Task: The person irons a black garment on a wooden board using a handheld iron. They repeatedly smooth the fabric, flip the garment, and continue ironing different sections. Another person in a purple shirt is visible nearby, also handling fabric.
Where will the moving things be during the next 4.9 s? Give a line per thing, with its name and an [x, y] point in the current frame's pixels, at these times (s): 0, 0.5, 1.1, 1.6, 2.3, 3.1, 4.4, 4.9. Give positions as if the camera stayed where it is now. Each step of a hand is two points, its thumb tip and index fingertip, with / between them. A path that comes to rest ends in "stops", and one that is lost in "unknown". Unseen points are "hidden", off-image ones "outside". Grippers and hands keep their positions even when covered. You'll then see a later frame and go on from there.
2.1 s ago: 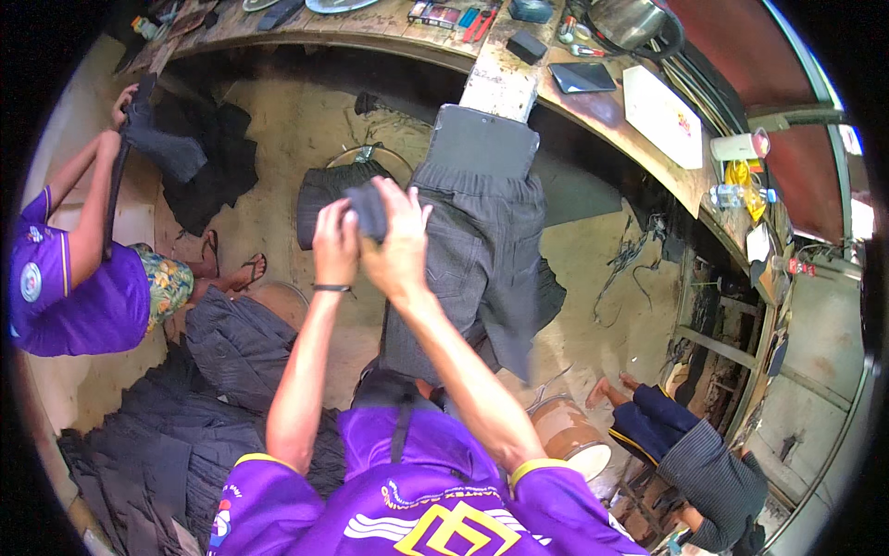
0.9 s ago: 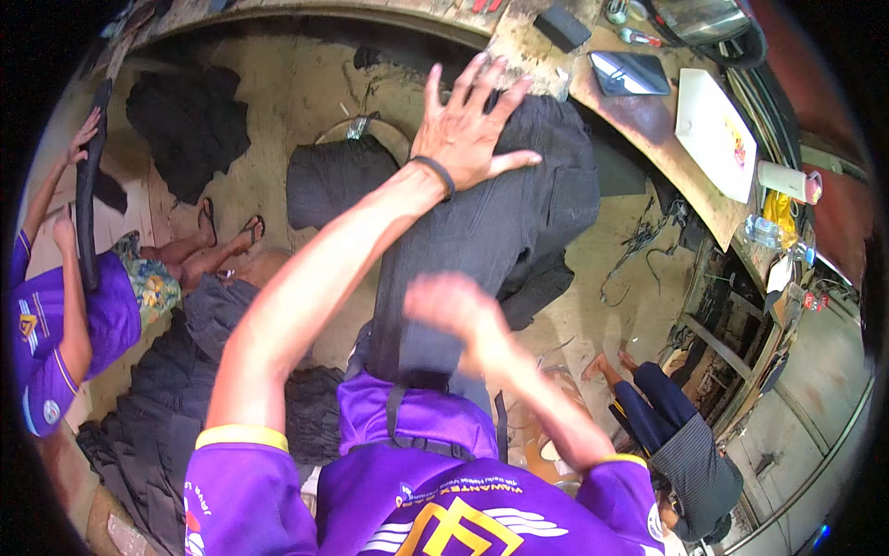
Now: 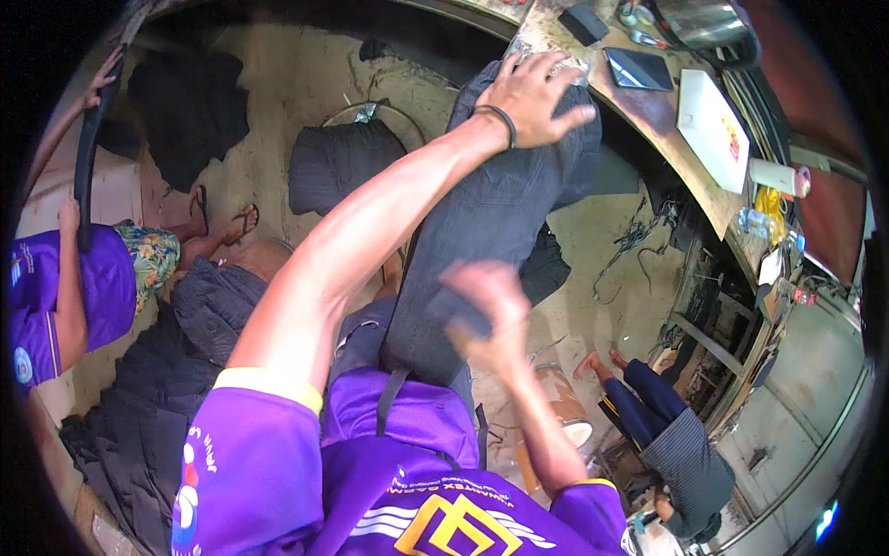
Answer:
small dark rubbing block: [460, 311] [437, 368] [542, 193] [451, 231] [436, 327] [495, 213] [406, 370] [409, 384]
black trousers: [479, 222] [444, 371] [460, 237] [475, 193] [489, 232] [459, 271] [502, 220] [507, 207]
left hand: [586, 110]/[579, 65] [361, 329]/[347, 313] [510, 220]/[540, 153] [554, 213]/[536, 169] [553, 212]/[527, 162] [424, 209]/[421, 190] [523, 179]/[495, 158] [526, 159]/[483, 124]
right hand: [451, 305]/[448, 270] [430, 365]/[453, 343] [522, 209]/[560, 189] [443, 254]/[446, 208] [418, 371]/[415, 336] [504, 235]/[517, 189] [415, 372]/[386, 343] [428, 387]/[387, 365]

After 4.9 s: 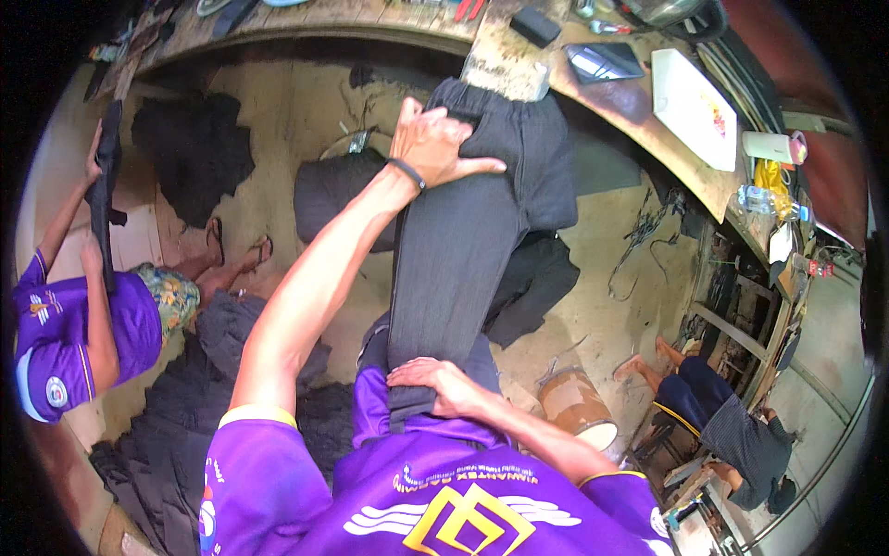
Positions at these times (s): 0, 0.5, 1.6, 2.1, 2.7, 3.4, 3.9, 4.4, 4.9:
small dark rubbing block: [411, 399] [469, 243] [546, 410] hidden hidden [518, 258] [544, 267] [442, 247] [441, 294]
black trousers: [465, 229] [473, 218] [520, 375] [529, 332] [538, 285] stops
black trousers: [333, 192] [333, 192] [333, 192] [361, 200] [427, 408] [453, 253] [465, 241] [454, 207] [470, 200]
left hand: [499, 173]/[455, 144] [496, 163]/[451, 133] [481, 381]/[486, 345] [343, 181]/[331, 153] [415, 415]/[391, 402] [533, 203]/[541, 148] [519, 179]/[539, 150] [551, 179]/[538, 135] [549, 177]/[526, 130]
right hand: [430, 401]/[389, 382] [448, 339]/[429, 301] [541, 396]/[554, 395] [467, 403]/[481, 392] [445, 413]/[455, 395] [498, 253]/[520, 232] [524, 257]/[579, 247] [461, 252]/[431, 203] [451, 298]/[426, 262]

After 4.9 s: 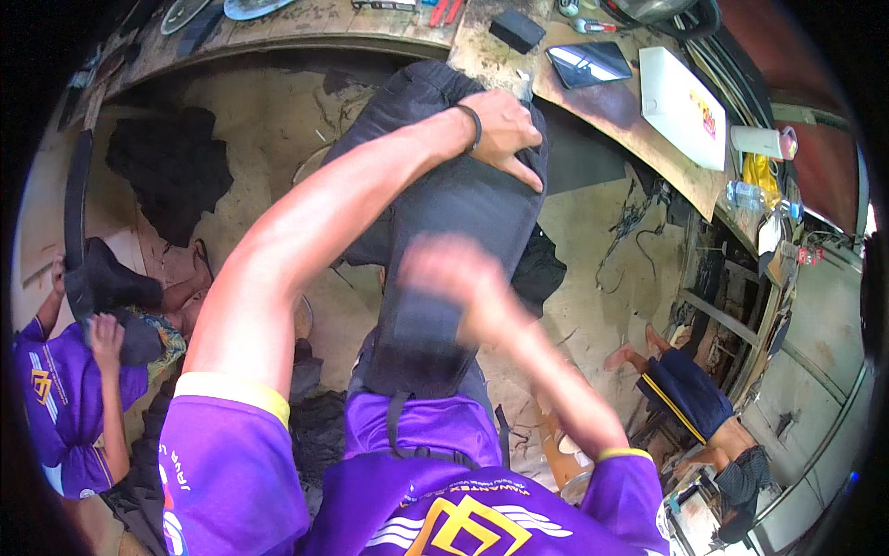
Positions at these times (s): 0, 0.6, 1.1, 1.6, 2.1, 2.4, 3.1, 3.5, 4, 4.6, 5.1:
small dark rubbing block: [428, 320] [424, 365] [521, 178] [303, 275] [487, 167] [434, 337] [434, 325] [413, 377] [530, 264] [510, 256] [498, 252]
black trousers: [451, 229] [461, 242] [426, 296] [447, 330] [429, 305] [447, 255] [450, 254] [436, 248] [431, 267] [380, 383] [431, 314]
left hand: [533, 192]/[507, 141] [536, 182]/[503, 131] [444, 286]/[383, 232] [333, 287]/[320, 265] [470, 159]/[380, 96] [507, 168]/[439, 72] [503, 164]/[468, 67] [539, 166]/[551, 100] [544, 153]/[550, 93] [306, 325]/[296, 306] [456, 276]/[472, 216]
right hand: [437, 321]/[410, 289] [424, 363]/[409, 324] [509, 195]/[535, 158] [326, 296]/[313, 252] [482, 173]/[508, 136] [437, 332]/[418, 298] [436, 354]/[412, 318] [426, 375]/[391, 338] [498, 248]/[517, 213] [393, 410]/[374, 394] [503, 265]/[513, 229]

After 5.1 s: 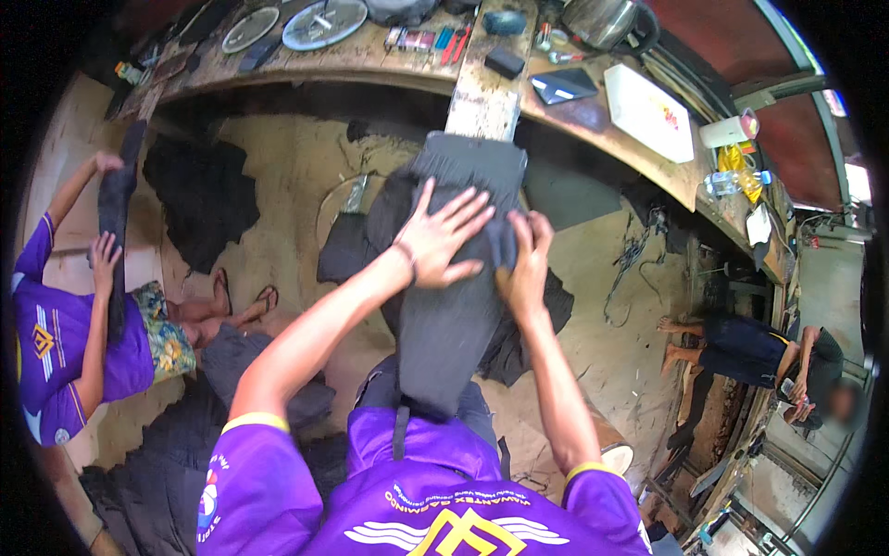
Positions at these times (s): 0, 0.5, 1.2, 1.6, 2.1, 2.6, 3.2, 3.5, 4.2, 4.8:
small dark rubbing block: [504, 243] [451, 221] [446, 326] [413, 397] [454, 308] [494, 184] [490, 264] [515, 229] [367, 209] [505, 171]
black trousers: [447, 278] [447, 201] [472, 215] [465, 226] [465, 211] [452, 275] [452, 269] [456, 264] [470, 269] [454, 245]
left hand: [468, 267]/[480, 211] [533, 192]/[514, 163] [531, 181]/[498, 158] [512, 164]/[497, 120] [520, 187]/[515, 115] [417, 212]/[413, 209] [404, 252]/[413, 243] [387, 262]/[396, 253] [421, 410]/[422, 389] [484, 190]/[464, 145]
right hand: [510, 259]/[515, 218] [439, 244]/[437, 207] [448, 334]/[423, 293] [421, 419]/[402, 380] [451, 318]/[429, 277] [495, 213]/[506, 169] [492, 274]/[503, 232] [500, 232]/[523, 195] [383, 231]/[386, 187] [501, 191]/[523, 157]

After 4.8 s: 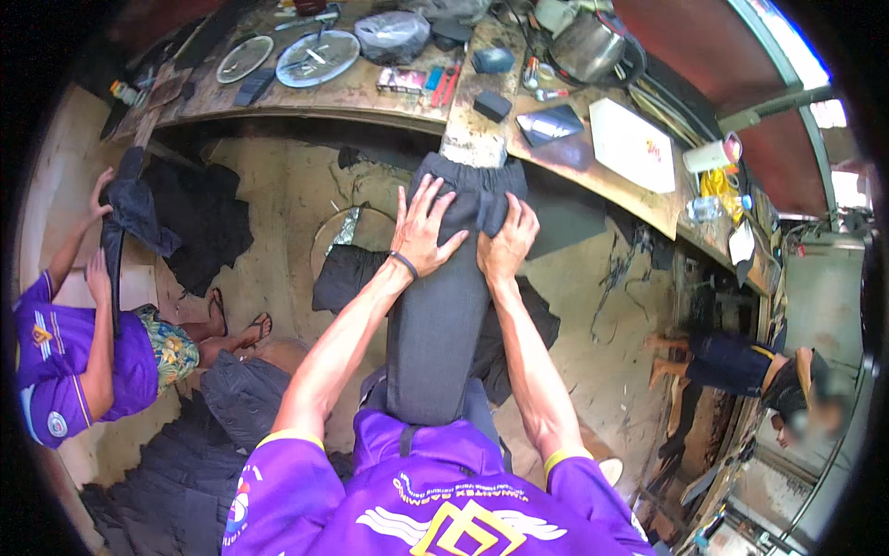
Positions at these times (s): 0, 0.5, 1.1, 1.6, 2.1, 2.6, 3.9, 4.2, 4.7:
small dark rubbing block: [492, 211] [490, 256] [405, 423] [441, 333] [405, 412] [517, 267] hidden hidden hidden
black trousers: [444, 285] [442, 286] [448, 278] [452, 274] [450, 283] [447, 307] [526, 334] stops
black trousers with chalk marks: [344, 278] [344, 278] [344, 278] [344, 278] [344, 278] [344, 278] [364, 284] [366, 305] [423, 449]
left hand: [472, 233]/[454, 189] [469, 231]/[455, 165] [486, 220]/[433, 150] [478, 211]/[426, 168] [483, 205]/[433, 167] [430, 219]/[431, 214] [367, 284]/[364, 262] [358, 335]/[362, 324] [403, 431]/[389, 427]
right hand: [488, 230]/[509, 198] [478, 270]/[493, 241] [419, 416]/[385, 399] [442, 371]/[416, 343] [412, 420]/[395, 391] [487, 272]/[503, 258] [454, 444]/[466, 436] [439, 446]/[443, 426] [457, 432]/[461, 417]

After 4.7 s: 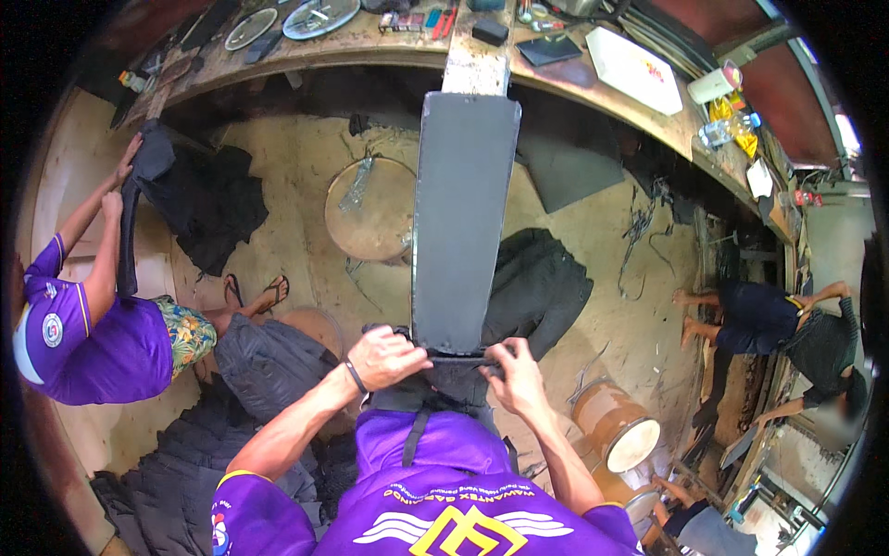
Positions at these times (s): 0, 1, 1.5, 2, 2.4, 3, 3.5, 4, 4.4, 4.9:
small dark rubbing block: hidden [518, 216] [510, 227] [419, 291] [447, 191] [447, 291] [482, 204] [441, 287] [494, 139] [350, 239]
black trousers with chalk marks: [444, 378] [456, 207] [457, 204] [463, 179] [459, 174] [467, 161] [465, 171] [463, 161] [461, 210] [468, 253]
left hand: [422, 368]/[407, 364] [502, 139]/[507, 93] [478, 142]/[488, 113] [517, 132]/[496, 101] [520, 126]/[497, 100] [514, 115]/[488, 94] [515, 115]/[492, 94] [523, 109]/[506, 71] [428, 152]/[423, 149] [433, 352]/[438, 341]
right hand: [484, 371]/[488, 352] [488, 200]/[529, 189] [493, 215]/[509, 213] [441, 307]/[409, 267] [437, 210]/[434, 170] [455, 290]/[417, 265] [464, 263]/[453, 221] [441, 292]/[422, 247] [499, 169]/[504, 129] [374, 259]/[362, 221]

